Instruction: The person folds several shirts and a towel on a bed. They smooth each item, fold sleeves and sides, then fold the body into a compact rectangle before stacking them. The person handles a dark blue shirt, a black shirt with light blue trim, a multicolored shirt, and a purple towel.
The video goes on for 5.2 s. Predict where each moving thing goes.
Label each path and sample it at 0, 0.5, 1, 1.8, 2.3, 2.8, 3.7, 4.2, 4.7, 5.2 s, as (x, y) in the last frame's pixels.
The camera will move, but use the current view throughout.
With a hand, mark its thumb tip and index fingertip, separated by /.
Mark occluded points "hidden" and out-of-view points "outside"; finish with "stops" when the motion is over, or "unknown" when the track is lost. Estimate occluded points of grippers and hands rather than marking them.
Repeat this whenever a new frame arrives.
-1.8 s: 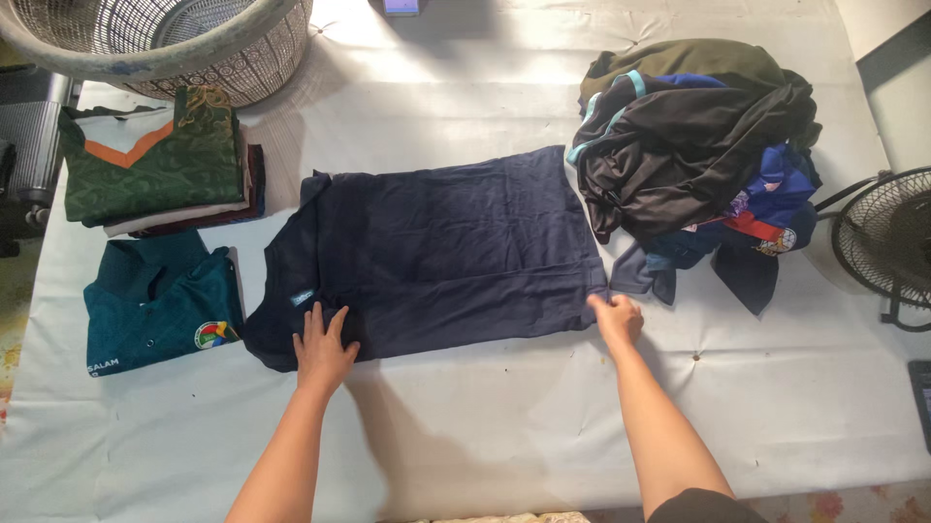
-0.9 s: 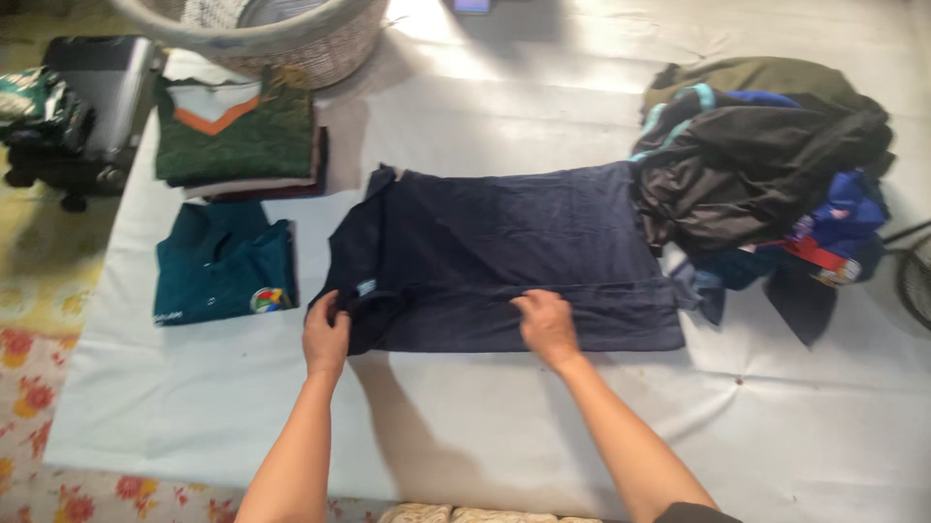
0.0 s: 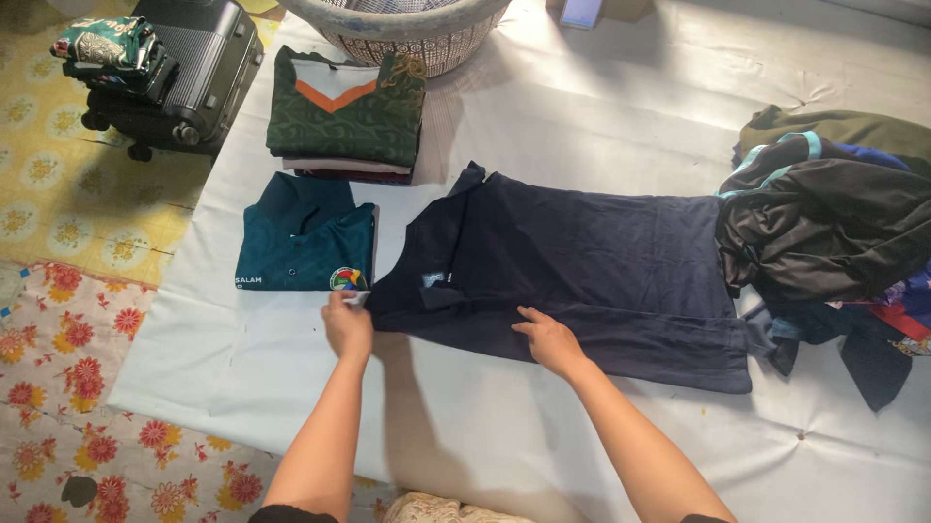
dark navy T-shirt: (567, 283) (563, 280) (573, 280) (568, 270) (561, 271) (561, 275) (555, 271) (551, 271) (559, 274) (564, 277)
left hand: (355, 308)/(348, 294) (397, 338)/(412, 326) (398, 310)/(399, 308) (407, 241)/(401, 216) (388, 227)/(386, 221) (395, 288)/(386, 287) (386, 292)/(381, 287) (383, 289)/(381, 287) (385, 291)/(389, 271) (448, 326)/(430, 279)
right hand: (537, 338)/(516, 328) (517, 319)/(507, 314) (464, 302)/(465, 291) (515, 285)/(507, 258) (523, 288)/(506, 262) (505, 296)/(507, 290) (454, 255)/(432, 248) (495, 268)/(489, 254) (523, 272)/(522, 270) (492, 269)/(503, 271)

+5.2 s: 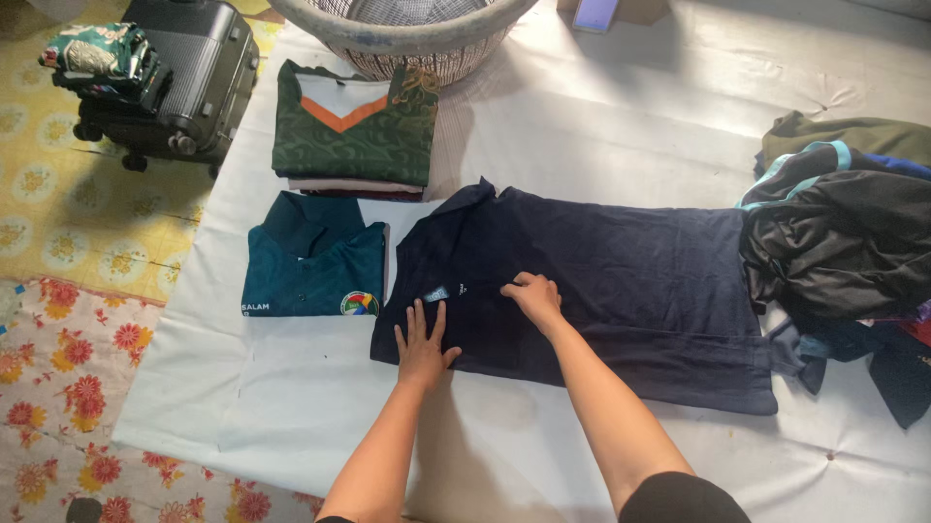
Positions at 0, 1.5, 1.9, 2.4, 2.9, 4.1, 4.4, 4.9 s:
dark navy T-shirt: (579, 298) (566, 304) (551, 309) (546, 325) (557, 324) (566, 348) (566, 357) (564, 356)
left hand: (460, 350)/(440, 302) (473, 378)/(481, 372) (433, 380)/(439, 375) (434, 318)/(435, 318) (457, 237)/(471, 215) (495, 292)/(508, 280) (487, 321)/(500, 311) (514, 348)/(525, 331)
right hand: (504, 290)/(514, 291) (683, 406)/(673, 388) (717, 416)/(712, 404) (687, 335)/(682, 333) (635, 268)/(622, 235) (739, 311)/(736, 299) (748, 347)/(743, 337) (767, 362)/(763, 348)

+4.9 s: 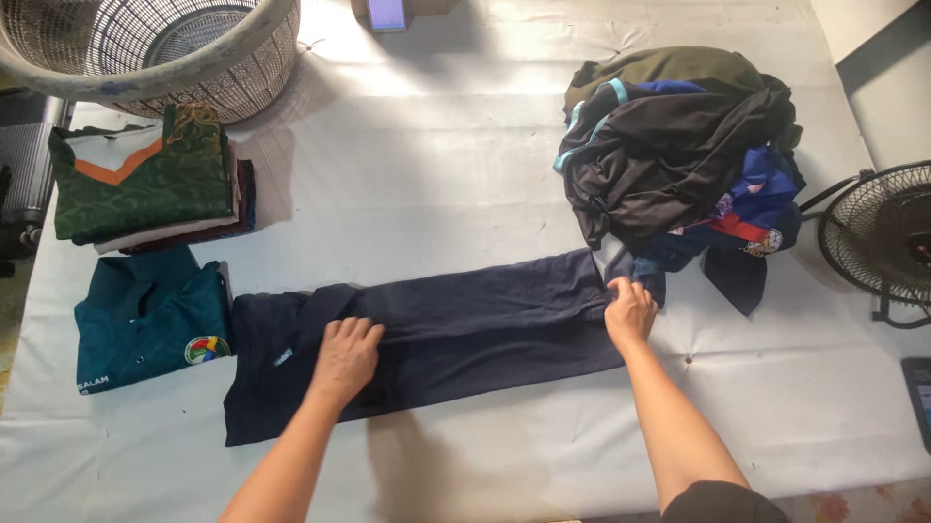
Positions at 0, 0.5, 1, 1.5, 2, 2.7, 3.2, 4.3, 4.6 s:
dark navy T-shirt: (429, 341) (432, 347) (423, 350) (433, 348) (439, 344) (416, 338) (402, 340) (430, 346) (430, 347)
left hand: (371, 347)/(378, 328) (445, 378)/(448, 336) (400, 351)/(409, 340) (246, 350)/(254, 336) (273, 352)/(284, 333) (278, 304)/(274, 304) (261, 309)/(262, 305) (253, 320)/(266, 298) (268, 324)/(273, 317)
right hand: (618, 297)/(612, 285) (555, 342)/(554, 308) (576, 309)/(576, 301) (410, 300)/(411, 302) (356, 264)/(362, 267) (355, 241)/(353, 228) (342, 273)/(349, 274) (423, 305)/(423, 301) (402, 295)/(407, 287)

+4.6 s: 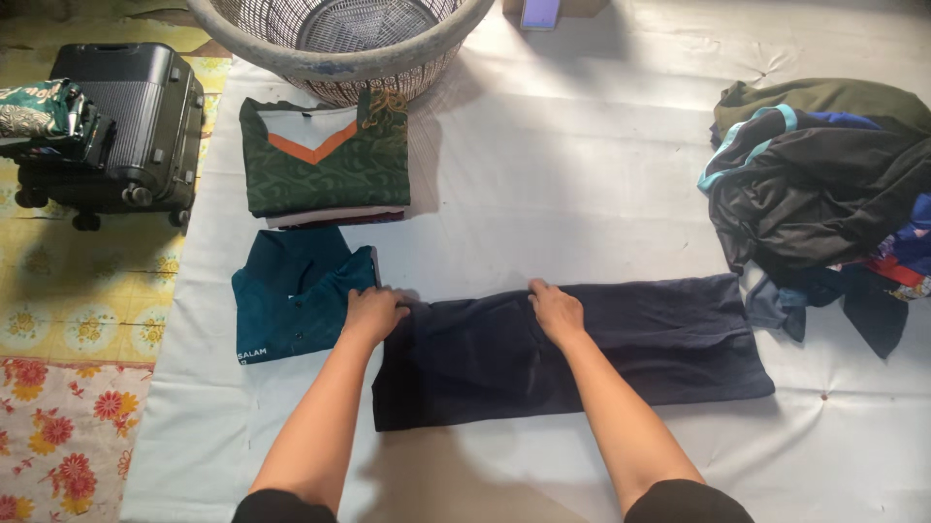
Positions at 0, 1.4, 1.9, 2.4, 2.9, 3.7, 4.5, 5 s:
left hand: (402, 311)/(403, 304) (439, 332)/(436, 310) (423, 361)/(427, 330) (482, 367)/(493, 327) (551, 336)/(555, 332) (589, 339)/(590, 337) (618, 386)/(625, 346) (581, 349)/(573, 339)
right hand: (533, 295)/(535, 287) (527, 329)/(525, 320) (534, 355)/(534, 348) (550, 333)/(547, 326) (695, 331)/(694, 332) (722, 328)/(733, 334) (711, 331)/(737, 335) (695, 332)/(696, 314)

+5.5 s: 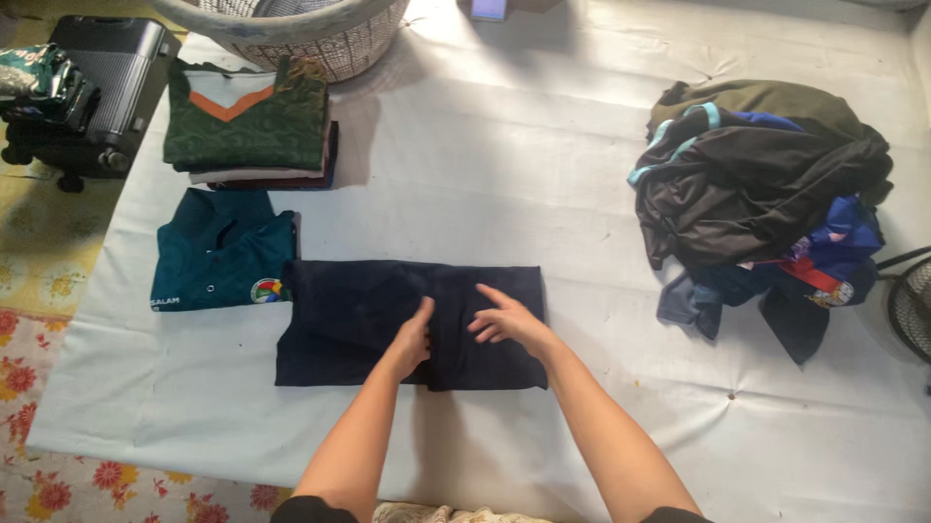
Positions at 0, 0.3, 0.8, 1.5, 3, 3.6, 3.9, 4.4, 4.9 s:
dark navy T-shirt: (415, 324) (413, 324) (412, 324) (416, 314) (430, 326) (432, 330) (436, 329) (448, 310) (430, 329)
left hand: (430, 298)/(438, 314) (449, 329)/(437, 292) (457, 343)/(450, 305) (449, 349)/(446, 313) (452, 324)/(432, 297) (465, 377)/(436, 319) (465, 394)/(438, 321) (453, 347)/(450, 319) (406, 329)/(392, 310)
right hand: (480, 315)/(481, 288) (532, 318)/(530, 293) (490, 337)/(499, 300) (531, 312)/(556, 294) (478, 314)/(474, 286) (470, 329)/(467, 294) (497, 313)/(527, 291) (495, 295)/(522, 275) (457, 338)/(453, 325)

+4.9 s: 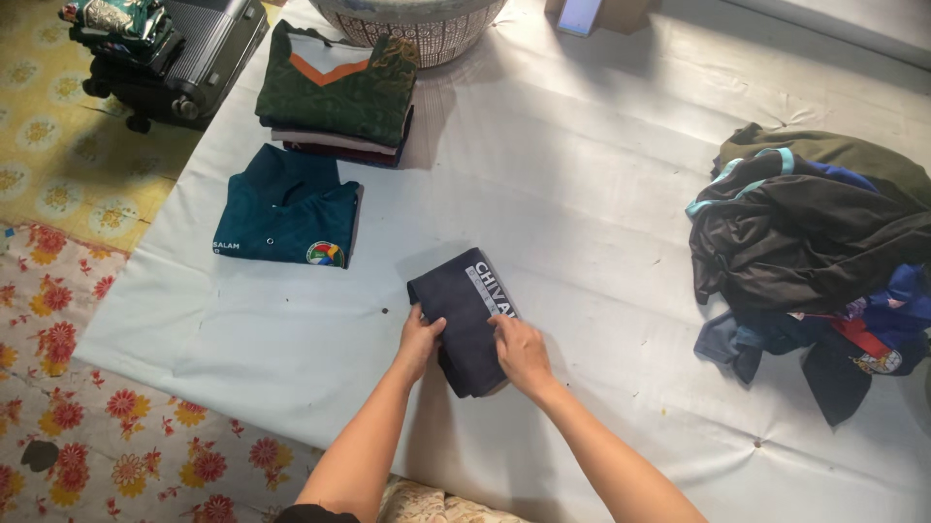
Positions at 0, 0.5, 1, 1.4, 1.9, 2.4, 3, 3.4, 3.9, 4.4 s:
dark navy T-shirt: (468, 321) (470, 318) (464, 322) (470, 298) (461, 299) (467, 308) (411, 277) (290, 200) (294, 202) (323, 217)
left hand: (445, 317)/(432, 297) (451, 323)/(436, 291) (456, 369)/(446, 314) (428, 284)/(431, 273) (411, 315)/(400, 296) (415, 329)/(408, 319) (358, 285)/(354, 276) (253, 218)/(244, 209) (260, 229)/(249, 226) (300, 228)/(296, 212)
right hand: (496, 335)/(493, 322) (459, 350)/(460, 312) (488, 322)/(505, 306) (484, 312)/(489, 276) (501, 329)/(490, 299) (512, 315)/(516, 316) (469, 290)/(470, 274) (355, 227)/(361, 210) (356, 220)/(383, 212) (372, 237)/(379, 236)

